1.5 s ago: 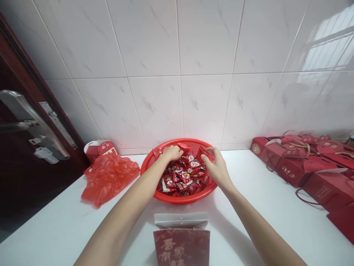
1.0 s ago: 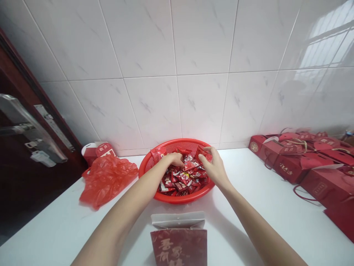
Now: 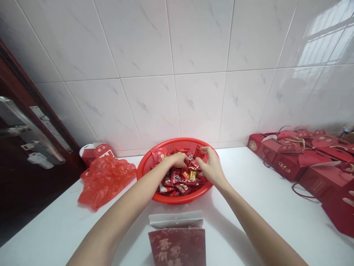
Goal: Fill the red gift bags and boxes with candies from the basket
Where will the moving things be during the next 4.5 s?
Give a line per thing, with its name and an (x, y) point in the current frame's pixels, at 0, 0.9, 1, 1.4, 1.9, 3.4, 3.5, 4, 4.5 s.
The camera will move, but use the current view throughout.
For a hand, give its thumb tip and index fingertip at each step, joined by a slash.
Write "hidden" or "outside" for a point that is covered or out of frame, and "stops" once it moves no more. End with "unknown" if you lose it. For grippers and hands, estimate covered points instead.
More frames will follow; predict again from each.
bunch of candies with pink packet: hidden (182, 156) (182, 154) (178, 150) (200, 144) (207, 143) stops
left hand: (185, 170)/(187, 169) (192, 145)/(194, 139) (187, 145)/(190, 139) (181, 145)/(185, 140) (199, 146)/(203, 140) (187, 155)/(190, 148) (188, 154)/(192, 146) (188, 155)/(194, 146) (183, 164)/(186, 167)

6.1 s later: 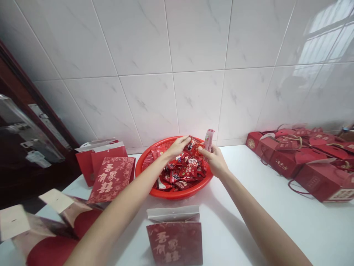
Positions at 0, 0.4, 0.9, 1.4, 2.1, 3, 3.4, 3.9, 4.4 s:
bunch of candies with pink packet: (209, 141) (207, 142) (212, 142) (212, 141) (200, 143) (237, 132) (226, 132) (214, 136) (215, 136)
left hand: (193, 138)/(192, 143) (197, 140)/(199, 142) (186, 176)/(190, 172) (195, 141)/(188, 144) (186, 153)/(184, 143) (169, 208)/(177, 197) (168, 182)/(171, 187) (174, 185)/(182, 181) (174, 164)/(177, 164)
right hand: (197, 148)/(199, 146) (195, 149)/(196, 146) (200, 144)/(203, 145) (201, 145)/(203, 140) (189, 152)/(189, 141) (216, 142)/(221, 125) (209, 141)/(213, 128) (201, 144)/(205, 133) (203, 143)/(207, 133)

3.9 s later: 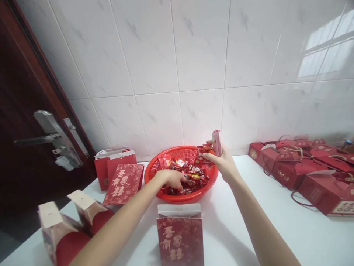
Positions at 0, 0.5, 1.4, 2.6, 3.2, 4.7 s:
red gift bag with gold characters: (180, 237) (180, 237) (183, 246) (183, 258) (183, 260) (189, 244)
bunch of candies with pink packet: (214, 146) (215, 146) (183, 178) (174, 221) (173, 223) hidden
left hand: (179, 191)/(186, 188) (179, 170)/(182, 170) (173, 227)/(177, 217) (170, 265)/(177, 221) outside/(178, 225) (174, 264)/(187, 222)
right hand: (203, 154)/(206, 144) (204, 152)/(208, 144) (178, 211)/(172, 183) (178, 240)/(167, 242) (160, 238)/(168, 241) (199, 264)/(189, 257)

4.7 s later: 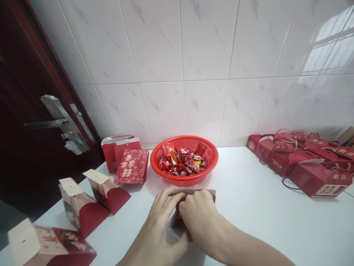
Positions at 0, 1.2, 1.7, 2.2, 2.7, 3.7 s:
red gift bag with gold characters: (191, 213) (187, 205) (187, 206) (193, 208) (193, 202) (192, 201)
left hand: (180, 225)/(190, 194) (193, 178)/(199, 163) (189, 158)/(187, 142) (178, 209)/(184, 178) (181, 191)/(188, 179) (183, 184)/(192, 176)
right hand: (200, 226)/(191, 222) (177, 230)/(188, 226) (195, 230)/(193, 216) unknown

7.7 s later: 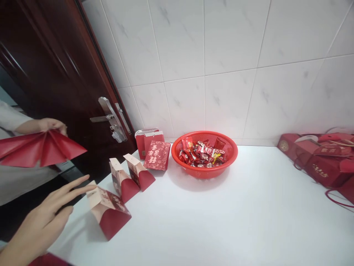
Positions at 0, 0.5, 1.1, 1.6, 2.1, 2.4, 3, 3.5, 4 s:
gift box with cartoon couple: (108, 212) (139, 207) (194, 198) (195, 203) (203, 214) (209, 191) (209, 194) stops

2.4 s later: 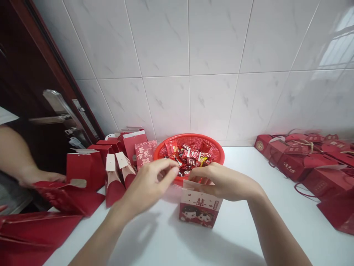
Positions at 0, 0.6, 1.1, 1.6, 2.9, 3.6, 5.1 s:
left hand: (178, 167)/(180, 171) (184, 169)/(193, 157) (189, 144)/(190, 144) (185, 164)/(189, 162) (188, 165)/(190, 160) (195, 146)/(196, 146) (180, 158)/(178, 156)
right hand: (190, 186)/(193, 190) (202, 150)/(202, 153) (204, 150)/(203, 149) (206, 149)/(205, 145) (204, 141)/(204, 141) (204, 139)/(204, 140) (206, 141)/(207, 140)

